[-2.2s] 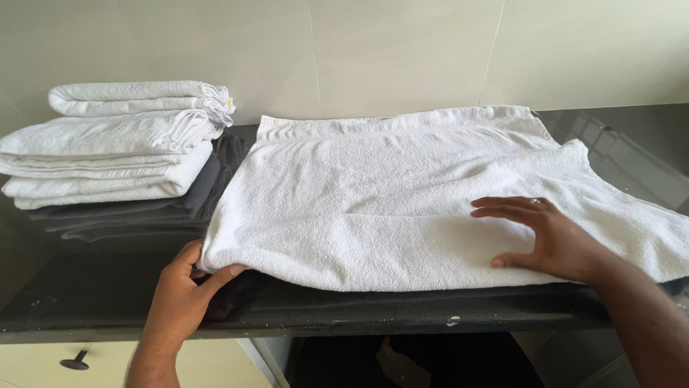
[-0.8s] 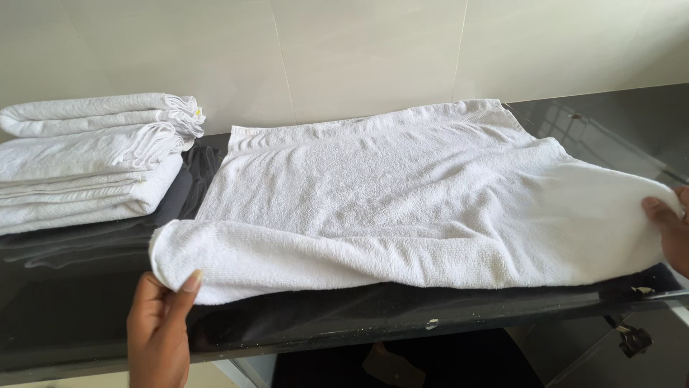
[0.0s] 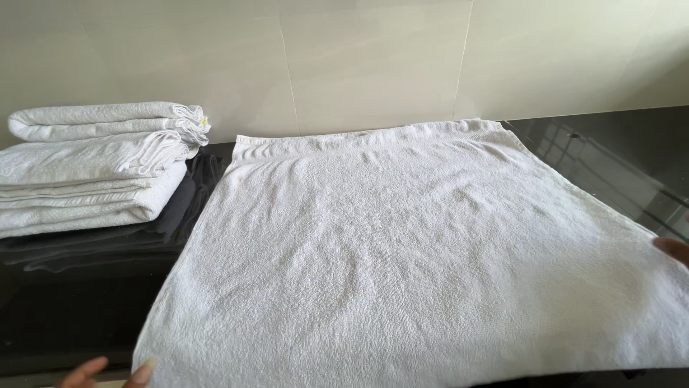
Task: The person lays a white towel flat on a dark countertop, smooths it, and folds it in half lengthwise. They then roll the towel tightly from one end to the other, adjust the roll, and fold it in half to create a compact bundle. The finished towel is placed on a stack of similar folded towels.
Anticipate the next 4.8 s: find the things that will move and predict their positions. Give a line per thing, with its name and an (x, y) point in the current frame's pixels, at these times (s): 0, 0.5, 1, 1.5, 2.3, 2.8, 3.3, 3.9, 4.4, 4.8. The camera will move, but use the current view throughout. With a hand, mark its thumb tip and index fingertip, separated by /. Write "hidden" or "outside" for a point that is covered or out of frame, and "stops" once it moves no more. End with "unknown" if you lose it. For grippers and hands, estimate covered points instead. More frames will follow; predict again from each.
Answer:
white terry towel: (388, 248) (388, 234) (388, 210) (381, 204) (390, 226) stops
left hand: (126, 349)/(88, 345) (306, 233)/(286, 195) (305, 192)/(289, 169) (304, 178)/(289, 158) (386, 267)/(370, 228) (346, 277)/(320, 235) (204, 310)/(206, 270) (396, 303)/(365, 262) (308, 314)/(269, 269) (283, 364)/(265, 287)
right hand: (616, 212)/(639, 191) (455, 205)/(463, 178) (443, 179)/(449, 159) (436, 165)/(443, 147) (374, 255)/(378, 221) (449, 257)/(454, 216) (580, 251)/(604, 221) (389, 290)/(395, 249) (471, 278)/(483, 232) (532, 264)/(542, 230)

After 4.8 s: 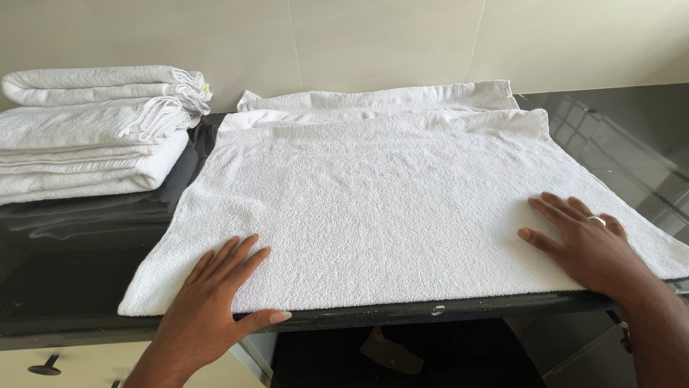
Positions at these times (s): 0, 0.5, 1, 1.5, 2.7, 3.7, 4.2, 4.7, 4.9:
white terry towel: (388, 196) (390, 196) (390, 195) (386, 170) (387, 165) (392, 186) stops
left hand: (282, 318)/(267, 250) (223, 307)/(240, 278) (139, 238)/(142, 230) (173, 172)/(185, 196) (197, 191)/(187, 210) (181, 241)/(167, 259) (164, 236)/(162, 249) (245, 214)/(216, 196) (360, 219)/(352, 200)
right hand: (524, 235)/(536, 202) (509, 285)/(489, 265) (633, 195)/(643, 177) (579, 148)/(589, 153) (580, 171)/(596, 167) (603, 199)/(632, 200) (612, 179)/(633, 168) (539, 186)/(564, 165) (414, 220)/(419, 192)

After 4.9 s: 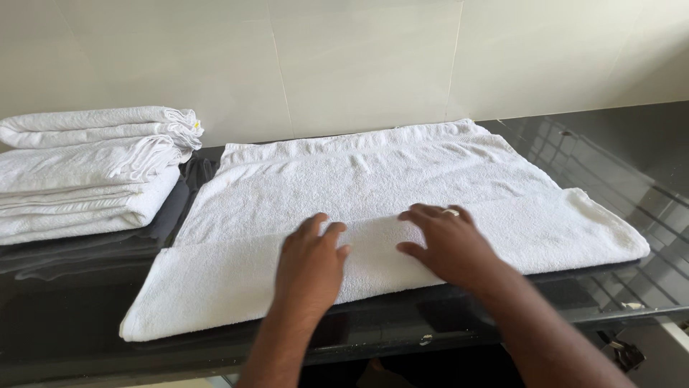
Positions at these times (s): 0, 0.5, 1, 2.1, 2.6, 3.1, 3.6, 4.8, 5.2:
white terry towel: (375, 218) (375, 218) (375, 218) (375, 218) (375, 218) (379, 221) (380, 224) (372, 195) (376, 197)
left hand: (347, 249)/(339, 230) (370, 263)/(357, 233) (315, 267)/(287, 235) (223, 272)/(186, 247) (329, 315)/(315, 253) (220, 326)/(241, 279) (127, 309)/(138, 292) (179, 223)/(173, 235) (173, 223)/(172, 234)
right hand: (401, 247)/(405, 218) (378, 254)/(380, 221) (424, 247)/(431, 210) (544, 221)/(563, 197) (466, 279)/(464, 227) (512, 274)/(477, 234) (611, 250)/(611, 228) (559, 176)/(567, 173) (563, 185)/(570, 177)

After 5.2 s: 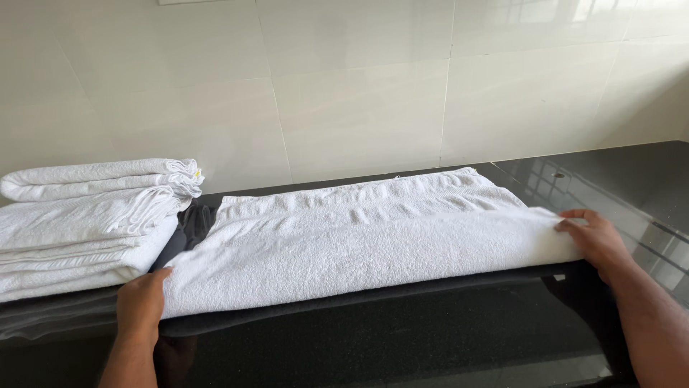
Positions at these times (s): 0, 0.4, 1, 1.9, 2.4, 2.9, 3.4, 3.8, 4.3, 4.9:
left hand: (168, 266)/(167, 277) (166, 269)/(167, 281) (166, 277)/(157, 280) (173, 275)/(153, 278) (365, 264)/(358, 258) (363, 268)/(339, 243) (337, 271)/(297, 244) (273, 269)/(236, 250) (239, 270)/(198, 258) (312, 319)/(310, 266)
right hand: (555, 226)/(561, 217) (567, 217)/(574, 209) (555, 221)/(549, 208) (550, 229)/(551, 213) (386, 252)/(383, 245) (383, 259)/(384, 233) (421, 254)/(429, 225) (466, 243)/(474, 218) (511, 233)/(527, 212) (448, 297)/(424, 243)

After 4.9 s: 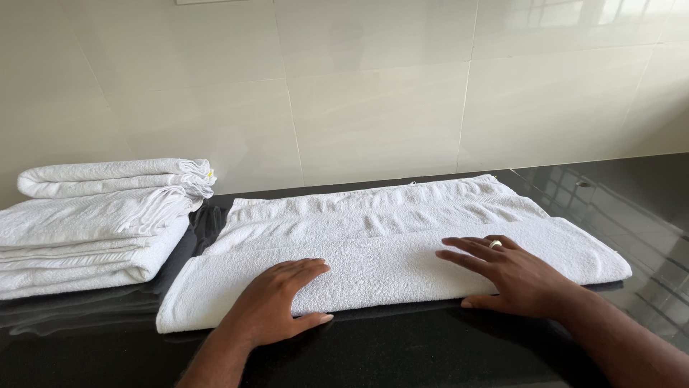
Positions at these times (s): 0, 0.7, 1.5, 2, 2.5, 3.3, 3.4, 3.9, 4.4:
white terry towel: (384, 250) (379, 239) (379, 238) (380, 238) (379, 233) (388, 237) (386, 239) (386, 247) (382, 248)
left hand: (324, 321)/(324, 267) (209, 285)/(203, 268) (180, 266)/(181, 263) (166, 247)/(163, 245) (180, 218)/(172, 223) (214, 238)/(202, 236) (213, 239)/(200, 241) (209, 253)/(187, 263) (210, 238)/(194, 248)
right hand: (466, 305)/(442, 248) (563, 240)/(549, 230) (582, 222)/(587, 208) (617, 203)/(607, 193) (576, 180)/(580, 187) (552, 212)/(560, 201) (551, 212)/(561, 201) (562, 226)/(581, 222) (551, 224)/(577, 225)

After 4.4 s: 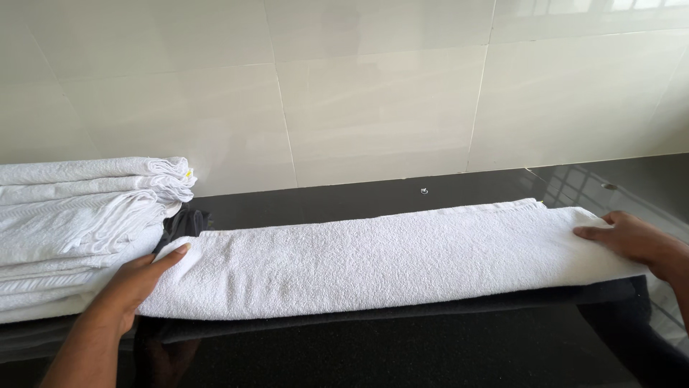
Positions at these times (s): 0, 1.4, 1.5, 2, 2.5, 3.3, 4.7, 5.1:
left hand: (183, 252)/(166, 262) (186, 255)/(173, 273) (181, 253)/(174, 267) (176, 251)/(168, 267) (199, 240)/(183, 233) (373, 255)/(354, 228) (319, 308)/(313, 245) (321, 301)/(339, 253)
right hand: (578, 233)/(605, 233) (582, 221)/(597, 206) (585, 218)/(599, 203) (599, 210)/(605, 203) (567, 206)/(583, 186) (377, 258)/(384, 225) (451, 259)/(450, 211) (425, 282)/(388, 245)

